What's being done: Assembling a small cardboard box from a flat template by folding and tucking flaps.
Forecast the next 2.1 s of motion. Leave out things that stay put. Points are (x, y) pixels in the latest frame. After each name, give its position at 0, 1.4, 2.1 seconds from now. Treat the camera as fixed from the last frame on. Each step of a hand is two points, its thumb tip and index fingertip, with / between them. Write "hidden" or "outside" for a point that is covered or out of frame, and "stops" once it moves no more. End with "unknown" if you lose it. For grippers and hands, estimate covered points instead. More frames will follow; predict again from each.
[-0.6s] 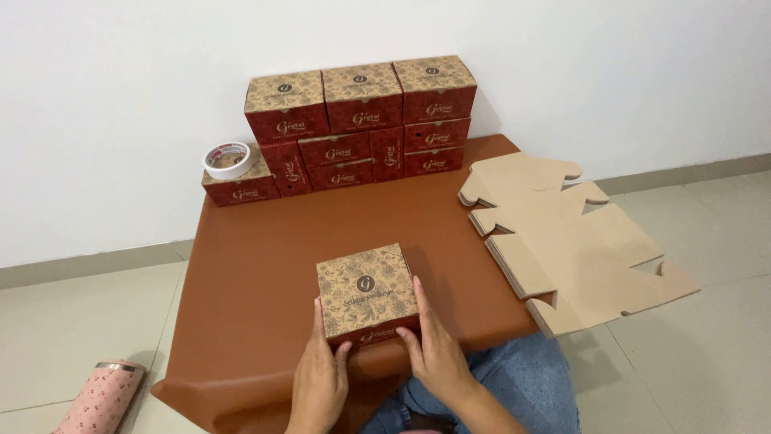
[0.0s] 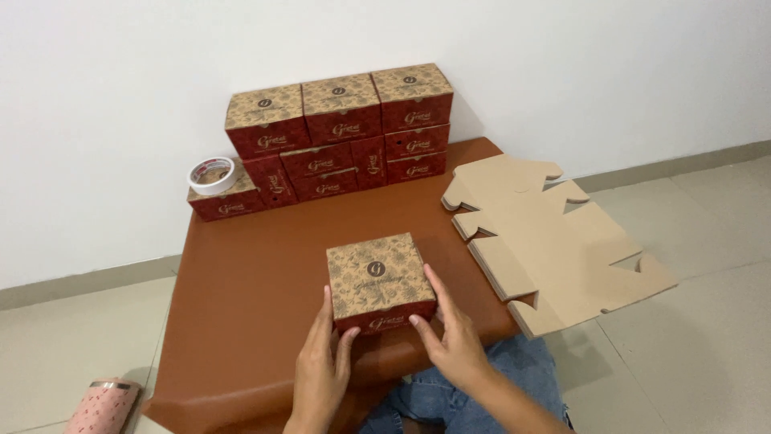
red box with tan floral lid: (379, 285) (474, 130) (472, 137)
left hand: (353, 334)/(325, 291) (451, 168)/(455, 137) (445, 171)/(451, 146)
right hand: (415, 321)/(429, 264) (498, 150)/(501, 125) (497, 156)/(497, 133)

